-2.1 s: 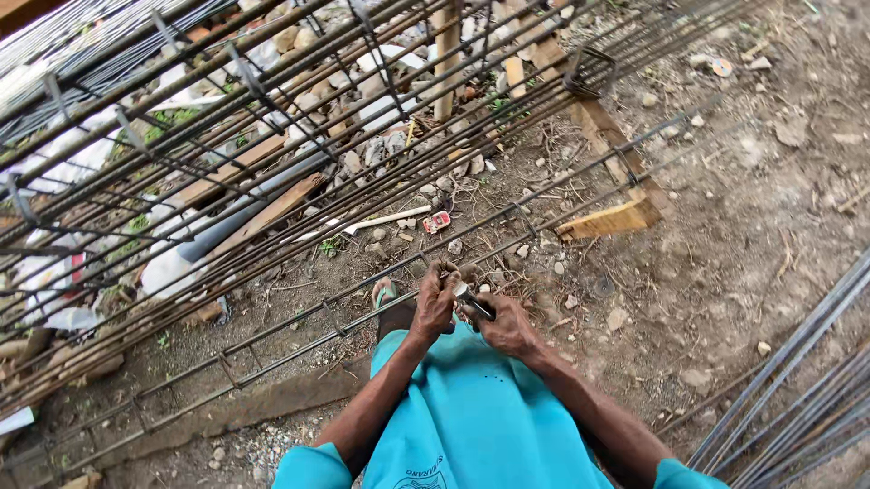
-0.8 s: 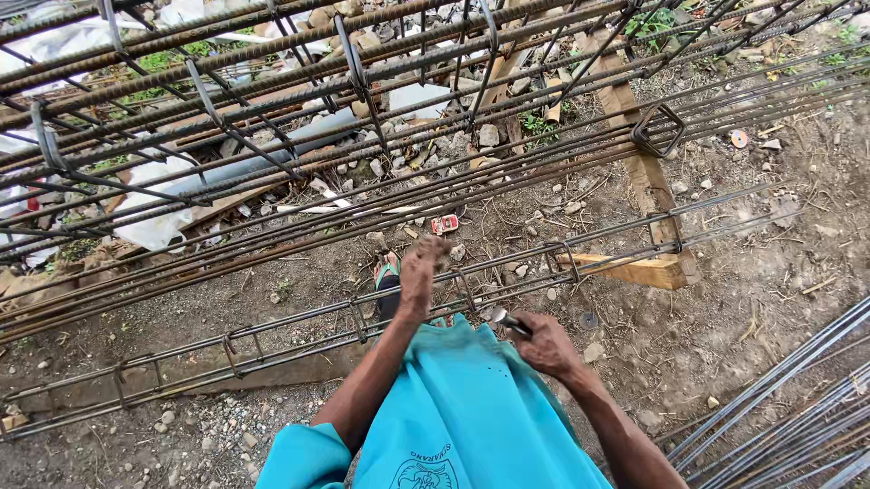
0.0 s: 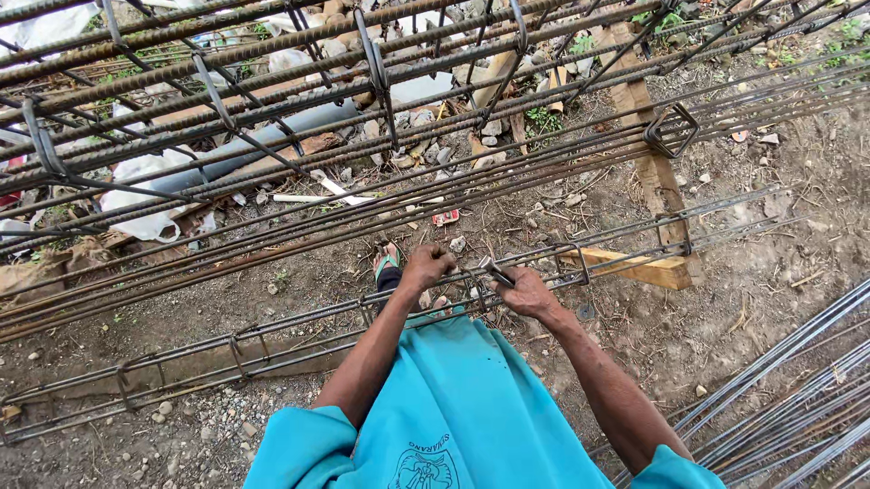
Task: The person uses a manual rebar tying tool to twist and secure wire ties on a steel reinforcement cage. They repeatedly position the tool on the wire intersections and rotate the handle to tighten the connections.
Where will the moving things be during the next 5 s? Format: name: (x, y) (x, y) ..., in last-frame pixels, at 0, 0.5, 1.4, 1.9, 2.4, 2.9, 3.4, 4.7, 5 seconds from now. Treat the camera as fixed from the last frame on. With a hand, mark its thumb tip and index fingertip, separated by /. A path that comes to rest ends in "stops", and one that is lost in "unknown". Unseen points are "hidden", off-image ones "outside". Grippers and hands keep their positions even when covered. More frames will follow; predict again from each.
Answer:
red-handled tying pincers: (504, 278) (527, 295) (503, 275) (502, 278) (498, 280) (497, 276) (501, 269) (535, 274) (517, 249)
left hand: (450, 260)/(451, 267) (458, 266)/(447, 276) (473, 280)/(475, 278) (463, 288)/(463, 279) (460, 285)/(462, 262) (460, 265)/(461, 252) (466, 284)/(466, 267) (470, 266)/(470, 263) (468, 265)/(466, 264)
right hand: (495, 290)/(495, 292) (521, 310)/(522, 302) (474, 276)/(478, 272) (485, 279)/(487, 278) (478, 275)/(486, 273) (486, 277)/(486, 279) (483, 265)/(480, 270) (563, 280)/(521, 259) (529, 255)/(518, 257)

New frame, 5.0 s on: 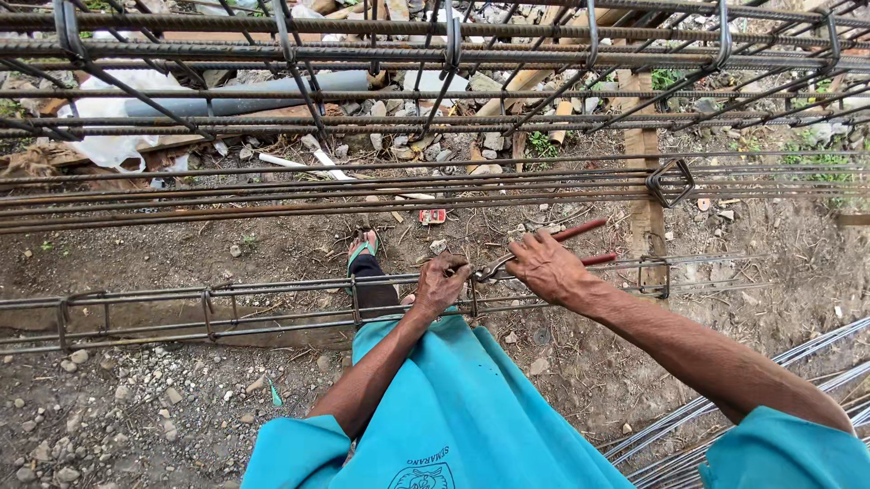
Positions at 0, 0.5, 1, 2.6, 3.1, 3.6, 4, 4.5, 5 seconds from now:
red-handled tying pincers: (523, 258) (524, 260) (529, 266) (540, 325) (474, 291) (395, 250) (141, 214) (544, 234) (636, 416)
single strand of tie wire: hidden hidden hidden hidden hidden hidden outside (377, 301) (488, 370)
left hand: (469, 264)/(466, 263) (496, 290)/(493, 257) (515, 292)/(522, 258) (534, 324)/(528, 324) (285, 202)/(281, 164) outside (10, 255)/outside (299, 355)/(302, 334) (436, 371)/(437, 371)
right hand: (535, 266)/(521, 267) (521, 274)/(524, 271) (547, 276)/(554, 275) (539, 328)/(555, 341) unknown

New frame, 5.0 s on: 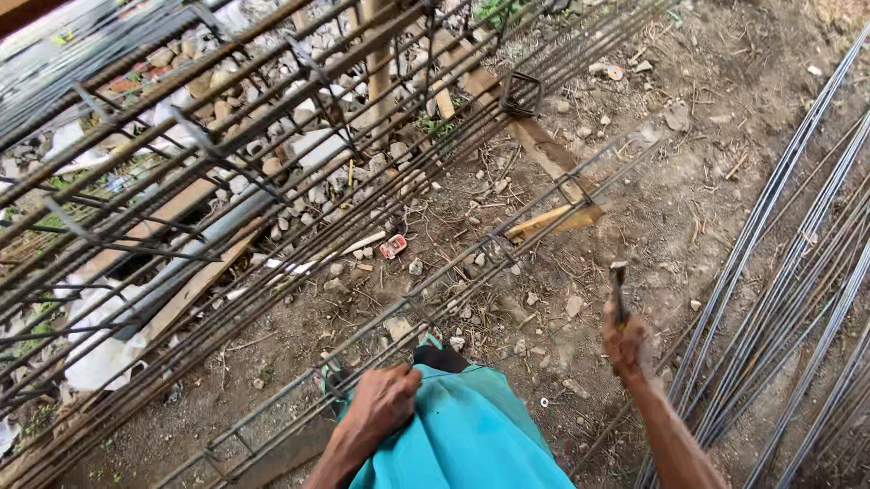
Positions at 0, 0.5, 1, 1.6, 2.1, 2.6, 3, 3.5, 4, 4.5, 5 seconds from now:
red-handled tying pincers: (620, 306) (547, 352) (511, 349) (533, 358) (604, 338) (530, 269) (522, 273) (518, 267) (523, 266) (511, 287) (517, 285)
single strand of tie wire: (416, 366) (526, 355) (511, 345) (493, 333) (515, 285) (492, 271) (479, 270) (485, 271) (497, 270) stops
left hand: (406, 390)/(408, 389) (535, 409)/(530, 397) (543, 429)/(552, 425) (489, 321)/(486, 308) (517, 272)/(495, 275) (480, 267)/(484, 283) (472, 263)/(468, 275) (459, 263)/(463, 268) (489, 281)/(489, 270) (504, 267)/(499, 267) (492, 265)/(487, 272)
right hand: (612, 322)/(615, 301) (522, 349)/(528, 362) (488, 353)/(493, 355) (505, 346)/(510, 337) (582, 334)/(581, 339) (522, 273)/(519, 274) (516, 280)/(509, 270) (513, 274)/(506, 270) (510, 272)/(510, 269) (495, 282)/(487, 278) (498, 279)/(492, 276)

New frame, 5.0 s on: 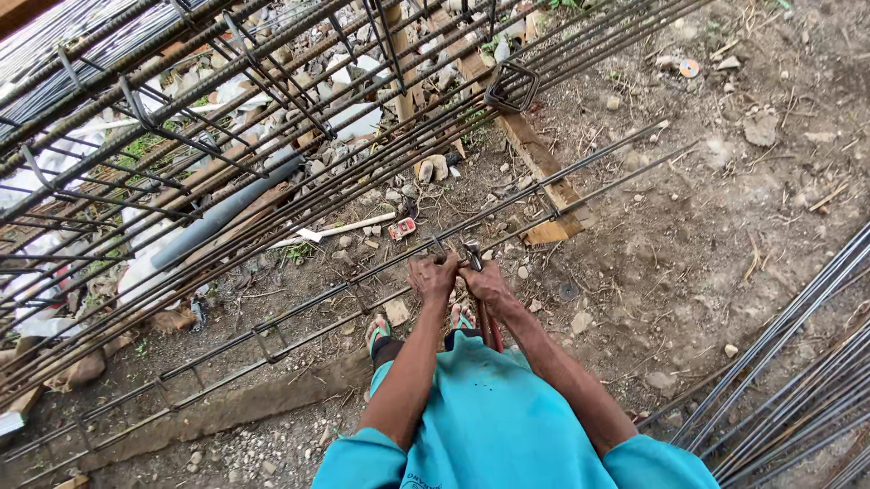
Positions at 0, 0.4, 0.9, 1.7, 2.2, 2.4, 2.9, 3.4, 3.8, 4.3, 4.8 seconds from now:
red-handled tying pincers: (481, 285) (481, 294) (417, 321) (463, 343) (449, 334) (454, 302) (471, 317) (463, 320) (497, 337) (485, 309) (502, 257)
single strand of tie wire: (457, 266) (458, 267) (440, 280) (443, 284) (445, 286) (450, 277) (458, 278) (453, 277) (476, 321) (459, 289) (447, 256)
left hand: (450, 259)/(445, 266) (458, 263)/(448, 272) (463, 268)/(456, 269) (433, 293)/(437, 266) (432, 294)/(437, 296) (473, 300)/(446, 297) (479, 284)/(482, 299) (462, 291)/(462, 303) (483, 305)/(486, 328) (444, 266)/(466, 264) (419, 235)/(420, 239)
right hand: (461, 275)/(459, 271) (465, 274)/(465, 275) (423, 289)/(425, 296) (456, 314)/(456, 317) (434, 320)/(436, 309) (442, 325)/(457, 302) (466, 337)/(484, 326) (449, 340)/(454, 358) (477, 331)/(480, 339) (463, 312)/(470, 334) (507, 268)/(508, 269)

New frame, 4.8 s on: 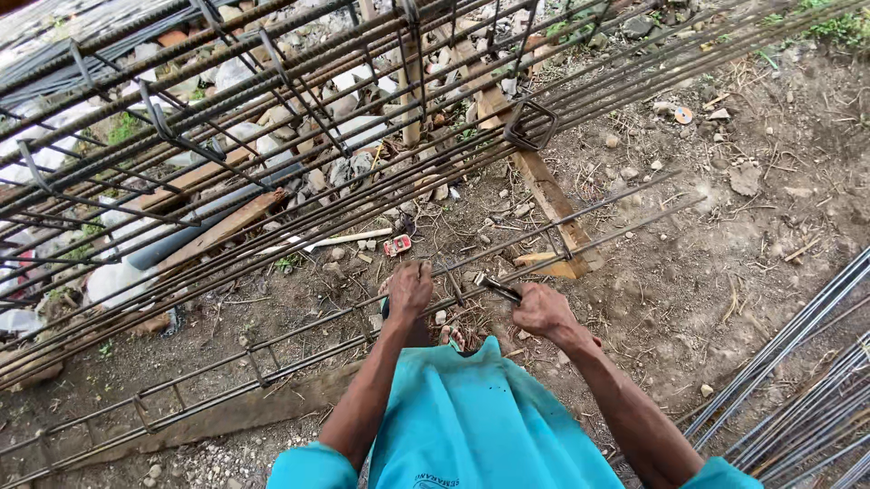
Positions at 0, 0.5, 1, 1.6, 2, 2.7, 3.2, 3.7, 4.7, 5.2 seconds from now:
red-handled tying pincers: (510, 293) (481, 278) (471, 273) (473, 266) (477, 273) (474, 267) (442, 240) (458, 242) (492, 212) (497, 237)
single strand of tie wire: (456, 288) (445, 258) (446, 265) (447, 259) (446, 265) (447, 257) (435, 257) (443, 264) (439, 257) hidden
left hand: (427, 263)/(426, 266) (438, 248)/(438, 261) (439, 278)/(446, 279) (440, 279)/(439, 267) (434, 275)/(436, 257) (440, 275)/(445, 247) (445, 276)/(416, 253) (455, 278)/(448, 262) (431, 252)/(432, 251) (458, 264)/(436, 233)
right hand: (515, 306)/(515, 306) (470, 286)/(464, 281) (448, 257)/(454, 266) (450, 260)/(458, 266) (452, 267)/(466, 272) (456, 266)/(462, 268) (451, 251)/(445, 238) (433, 263)/(443, 258) (500, 216)/(481, 225) (493, 255)/(499, 243)

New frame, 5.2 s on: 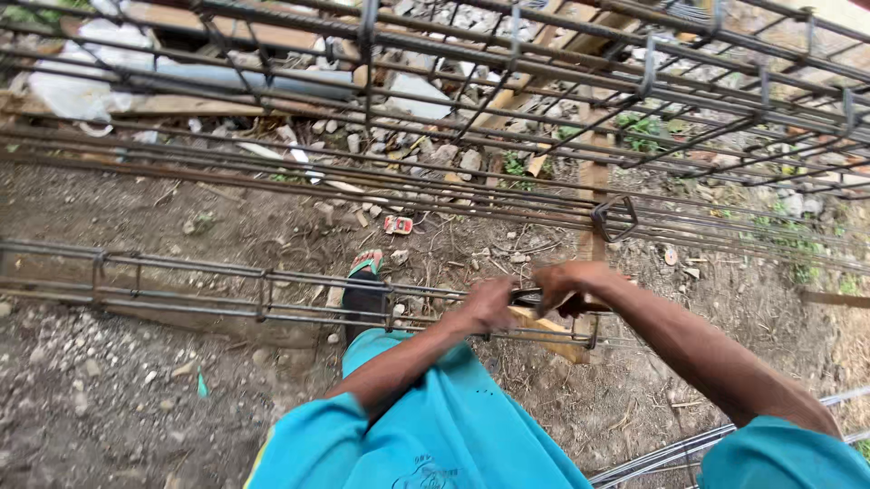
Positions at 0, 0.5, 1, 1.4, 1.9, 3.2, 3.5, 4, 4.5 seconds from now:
red-handled tying pincers: (546, 299) (558, 297) (559, 294) (583, 316) (481, 432) outside outside outside outside
left hand: (524, 315)/(521, 277) (537, 315)/(541, 284) (538, 301)/(545, 289) (578, 316)/(574, 311) (435, 439)/(424, 407) outside outside outside outside
right hand: (537, 314)/(542, 304) (561, 308)/(577, 312) (582, 304)/(600, 306) (602, 337)/(603, 339) (496, 464)/(500, 454) outside outside outside outside

